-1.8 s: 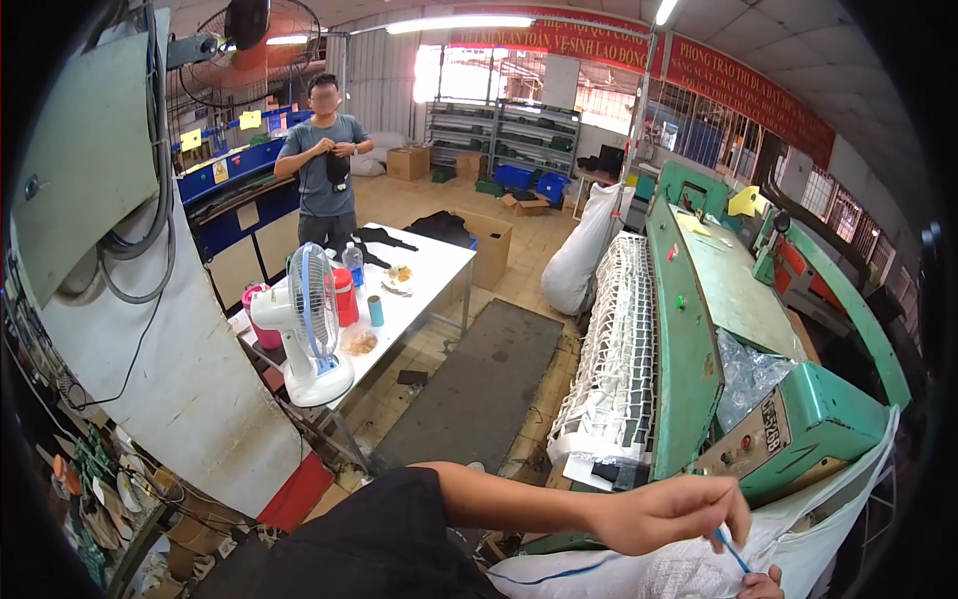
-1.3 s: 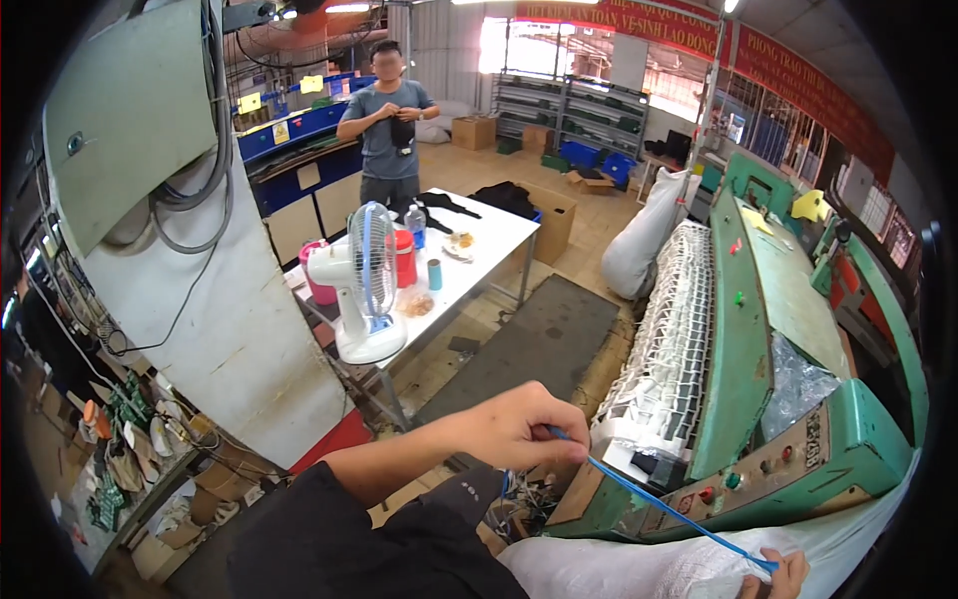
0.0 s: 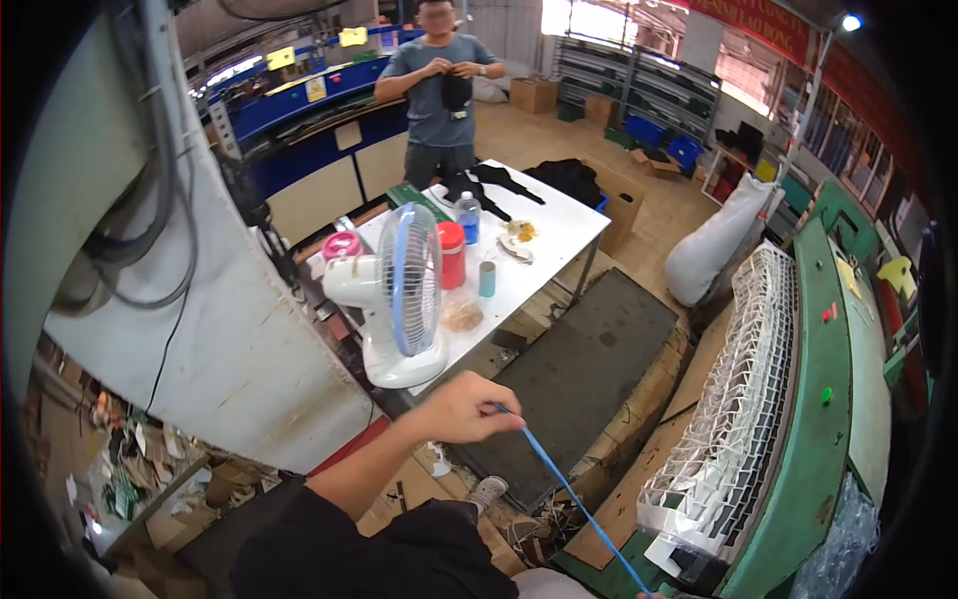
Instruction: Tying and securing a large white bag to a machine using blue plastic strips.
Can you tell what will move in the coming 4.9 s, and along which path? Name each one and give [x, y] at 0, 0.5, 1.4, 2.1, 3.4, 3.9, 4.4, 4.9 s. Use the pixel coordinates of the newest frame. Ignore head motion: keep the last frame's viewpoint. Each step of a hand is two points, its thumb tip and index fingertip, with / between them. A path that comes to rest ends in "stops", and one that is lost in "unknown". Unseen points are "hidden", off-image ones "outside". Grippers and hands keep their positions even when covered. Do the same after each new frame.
blue plastic strip: [576, 502] [470, 525] [396, 412] [554, 585] hidden hidden hidden hidden
left hand: [516, 425]/[511, 420] [355, 403]/[350, 396] [335, 281]/[350, 274] [500, 254]/[519, 246] unknown
right hand: outside/[657, 598] outside outside outside unknown

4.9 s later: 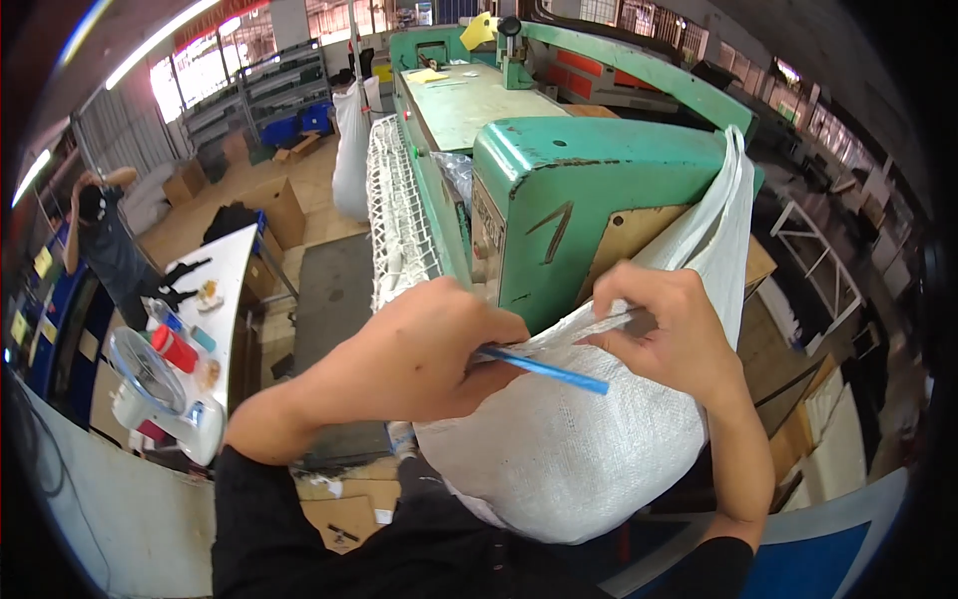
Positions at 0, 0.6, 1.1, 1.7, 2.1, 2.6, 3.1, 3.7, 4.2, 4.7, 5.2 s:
large white woven sack: [584, 412] [592, 405] [599, 403] [593, 400] [611, 405] [610, 417] [606, 416] [606, 415] [607, 410] [605, 413] [598, 415]
blue plastic strip: [542, 368] [556, 299] [540, 301] [516, 311] [532, 330] [536, 338] [541, 337] [549, 349] [537, 342] [546, 340] [580, 321]
left hand: [499, 379]/[508, 351] [566, 342]/[551, 335] [576, 362]/[578, 342] [552, 354]/[558, 340] [571, 368]/[589, 331] [567, 375]/[590, 359] [568, 377]/[586, 376] [560, 395]/[580, 397] [552, 380]/[570, 375] [564, 367]/[572, 349] [540, 320]/[556, 313]
right hand: [596, 333]/[601, 314] [592, 319]/[589, 302] [593, 314]/[601, 304] [580, 335]/[579, 322] [589, 322]/[589, 316] [587, 323]/[594, 320] [577, 323]/[595, 316] [571, 339]/[592, 327] [567, 318]/[586, 308] [587, 353]/[571, 332] [600, 368]/[594, 341]

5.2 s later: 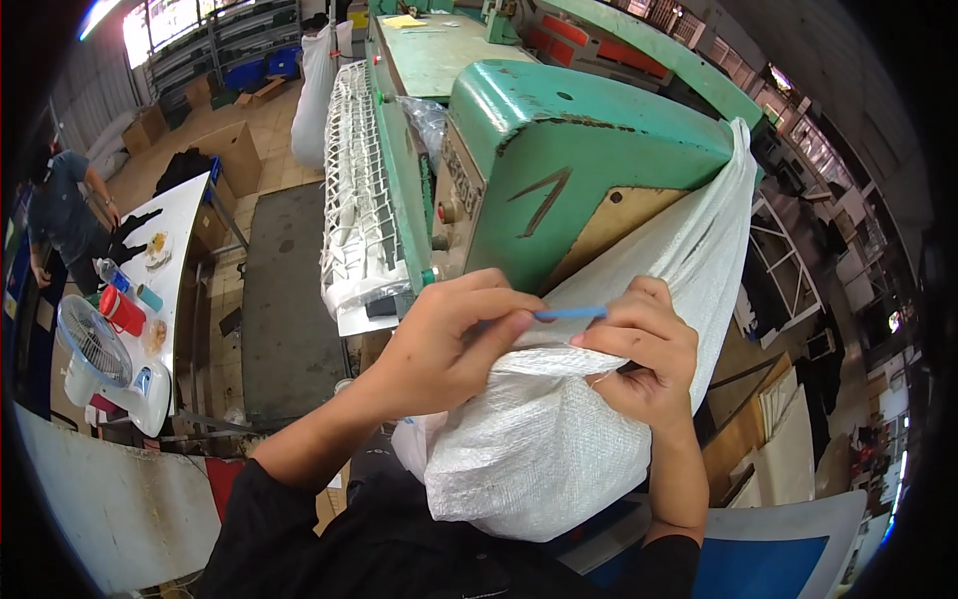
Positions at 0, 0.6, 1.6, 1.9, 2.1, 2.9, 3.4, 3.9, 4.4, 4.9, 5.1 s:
large white woven sack: [569, 412] [554, 434] [569, 408] [558, 408] [559, 393] [638, 456] [638, 456] [638, 456] [582, 417] [626, 409] [626, 401]
blue plastic strip: [566, 314] [586, 304] [542, 352] [565, 349] [605, 342] [593, 405] outside [497, 499] [830, 263] [678, 337] [690, 295]
left hand: [520, 310]/[537, 300] [566, 392]/[564, 320] [533, 347]/[554, 344] [557, 346]/[574, 335] [543, 325]/[543, 296] unknown
right hand: [582, 369]/[581, 340] [579, 340]/[580, 321] [590, 348]/[590, 327] [583, 355]/[584, 338] [640, 352]/[651, 339] [645, 474]/[636, 486] [684, 483]/[624, 456] [675, 322]/[681, 268] [651, 248]/[646, 238] [640, 252]/[629, 236] [625, 290]/[624, 251]

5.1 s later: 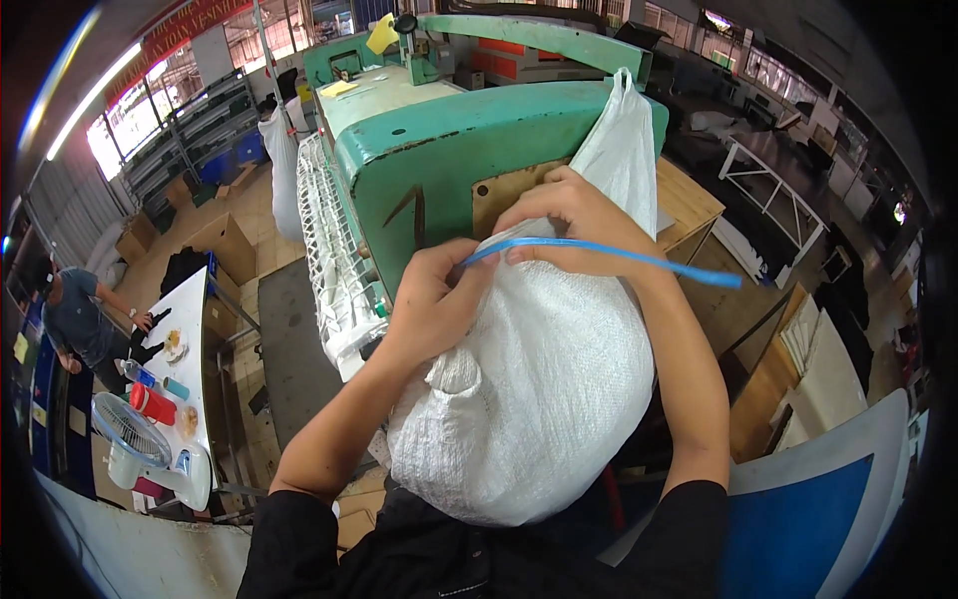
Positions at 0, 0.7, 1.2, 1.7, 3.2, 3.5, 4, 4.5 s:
blue plastic strip: [591, 249] [599, 258] [401, 341] [388, 356] [546, 313] [531, 347] [609, 258] [583, 160]
left hand: [493, 262]/[491, 272] [514, 237]/[512, 231] [517, 244]/[538, 252] [530, 252]/[545, 278] [526, 312]/[517, 248] [462, 308]/[461, 302] [490, 231]/[487, 233] [528, 256]/[532, 250]
right hand: [515, 263]/[505, 232] [530, 225]/[524, 214] [519, 226]/[522, 216] [527, 229]/[533, 221] [555, 260]/[549, 243] [572, 278]/[557, 261] [557, 260]/[543, 245] [548, 257]/[546, 245]

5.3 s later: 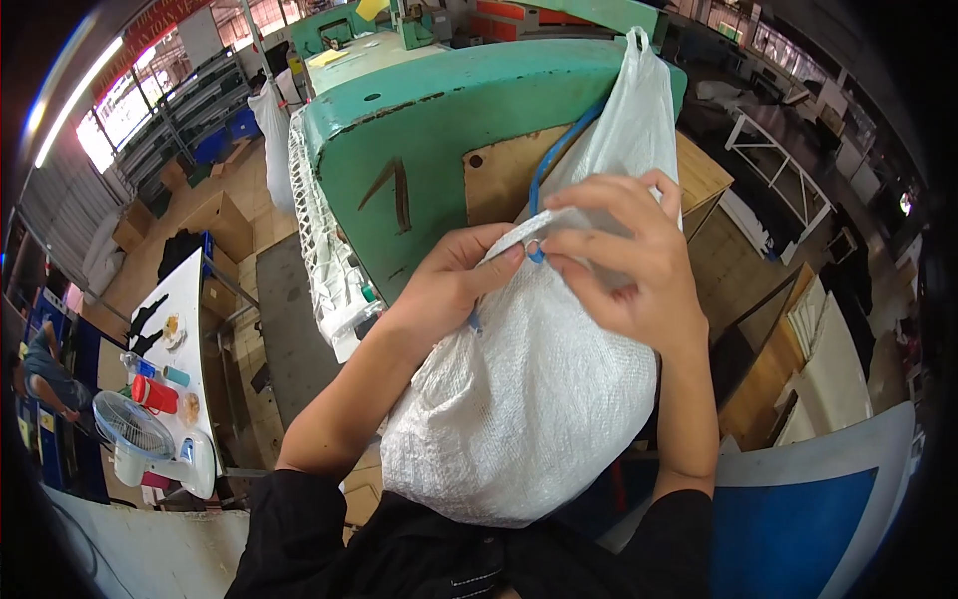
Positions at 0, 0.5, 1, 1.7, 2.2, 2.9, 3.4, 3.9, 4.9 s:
large white woven sack: [536, 352] [541, 346] [544, 360] [544, 360] [580, 333] [565, 344] [583, 339] [569, 339] [578, 362]
blue plastic strip: [542, 172] [621, 208] [674, 160] [559, 198] [317, 153] [522, 380] [617, 200] [595, 194] [628, 221]
left hand: [524, 248]/[544, 250] [518, 255]/[506, 203] unknown
right hand: [573, 245]/[565, 248] [721, 203]/[721, 206] unknown

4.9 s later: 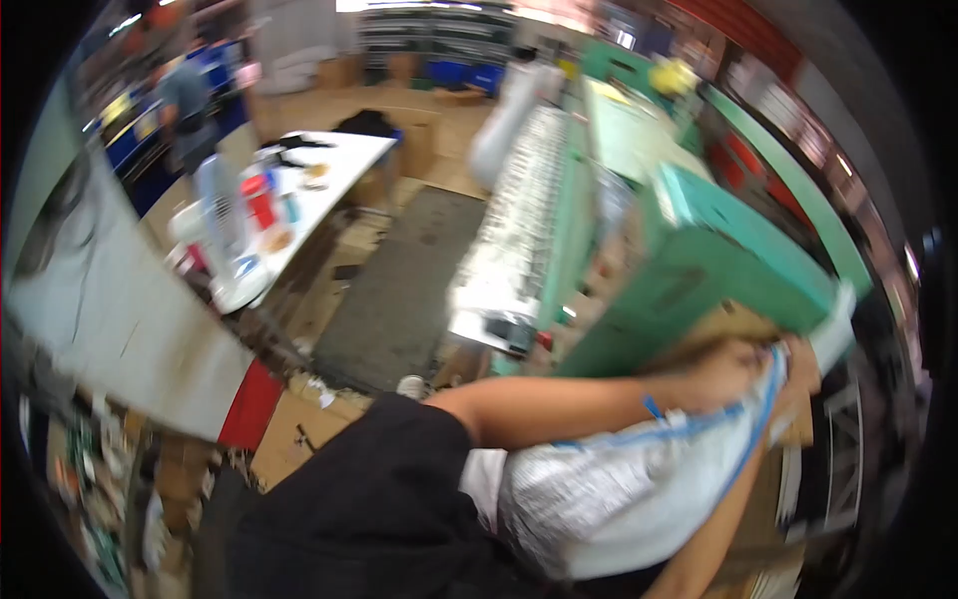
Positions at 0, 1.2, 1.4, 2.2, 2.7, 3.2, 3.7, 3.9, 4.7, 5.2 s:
large white woven sack: [644, 479] [657, 461] [667, 455] [665, 452] [637, 473] [643, 483] [646, 472] [644, 476] [636, 474] [634, 473]
blue plastic strip: [748, 407] [727, 382] [722, 386] [740, 393] [722, 413] [763, 468] [691, 422] [699, 428] [710, 414] [734, 437]
left hand: [762, 364]/[757, 379] [755, 342]/[747, 365] [759, 338]/[754, 359] [759, 373]/[749, 376] [755, 366]/[752, 349] [759, 412]/[768, 393] [759, 369]/[758, 370] [768, 360]/[768, 348] [755, 367]/[757, 349] [745, 350]/[739, 353]
right hand: [776, 356]/[786, 337] [770, 333]/[780, 325] [771, 335]/[784, 326] [797, 366]/[823, 336] [779, 365]/[788, 342] [788, 366]/[794, 345] [785, 366]/[791, 344] [786, 366]/[793, 343] [785, 368]/[791, 335] [768, 369]/[768, 347]

